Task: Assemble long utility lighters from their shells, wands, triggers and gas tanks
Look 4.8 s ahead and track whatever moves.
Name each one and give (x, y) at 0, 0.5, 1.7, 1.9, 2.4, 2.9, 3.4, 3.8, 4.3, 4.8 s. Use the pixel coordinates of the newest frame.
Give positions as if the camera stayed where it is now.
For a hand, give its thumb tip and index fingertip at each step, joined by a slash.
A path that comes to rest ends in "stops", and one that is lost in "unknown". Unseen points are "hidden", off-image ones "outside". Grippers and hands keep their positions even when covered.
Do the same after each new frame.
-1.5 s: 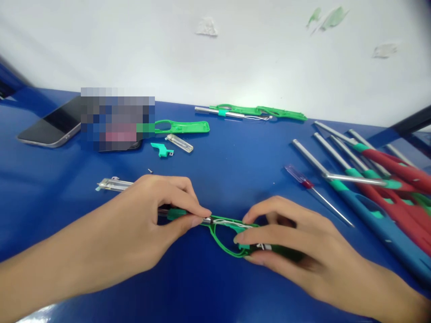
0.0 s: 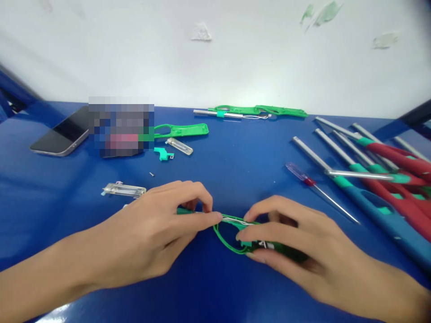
left hand: (193, 215)/(223, 222) (201, 219)/(217, 229) (201, 218)/(224, 228) (203, 220)/(225, 230) (206, 217)/(223, 231) (205, 216)/(215, 233) (203, 222)/(210, 232) (206, 221)/(230, 220) (207, 215)/(239, 229) (208, 219)/(236, 230)
right hand: (255, 246)/(238, 243) (255, 250)/(238, 246) (255, 248)/(237, 247) (256, 248)/(237, 248) (255, 251)/(238, 248) (256, 250)/(238, 249) (255, 251)/(238, 238) (259, 246)/(244, 238) (256, 251)/(244, 239) (265, 224)/(265, 227)

